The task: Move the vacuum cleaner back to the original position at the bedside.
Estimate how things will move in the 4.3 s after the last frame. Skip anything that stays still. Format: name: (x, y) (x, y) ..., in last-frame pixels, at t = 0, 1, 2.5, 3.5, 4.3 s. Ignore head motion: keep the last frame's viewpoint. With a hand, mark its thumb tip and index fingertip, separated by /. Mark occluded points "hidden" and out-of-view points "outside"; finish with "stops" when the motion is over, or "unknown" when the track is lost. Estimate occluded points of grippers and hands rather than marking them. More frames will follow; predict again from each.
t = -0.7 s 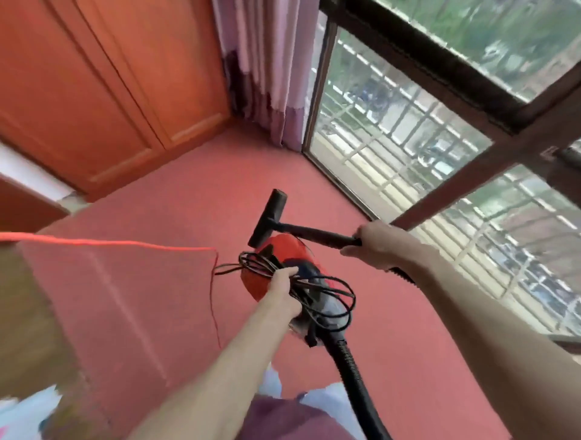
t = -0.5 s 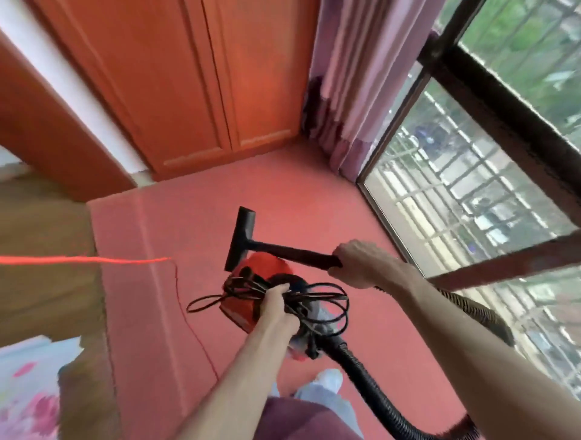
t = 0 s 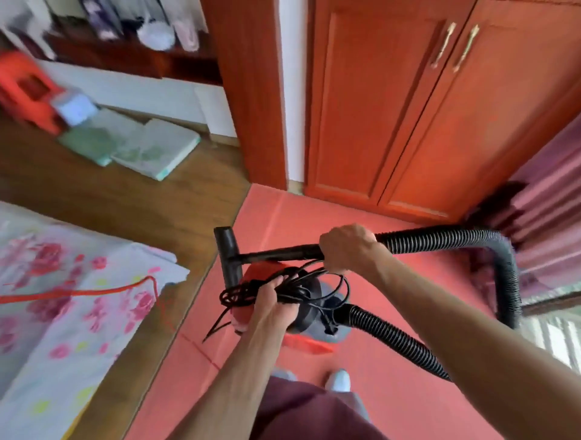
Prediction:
red and black vacuum cleaner with hose: (289, 304) (168, 162) outside outside outside
left hand: (283, 281)/(293, 275) (167, 159)/(167, 149) outside outside outside
right hand: (331, 250)/(329, 249) (152, 115)/(153, 117) outside outside outside

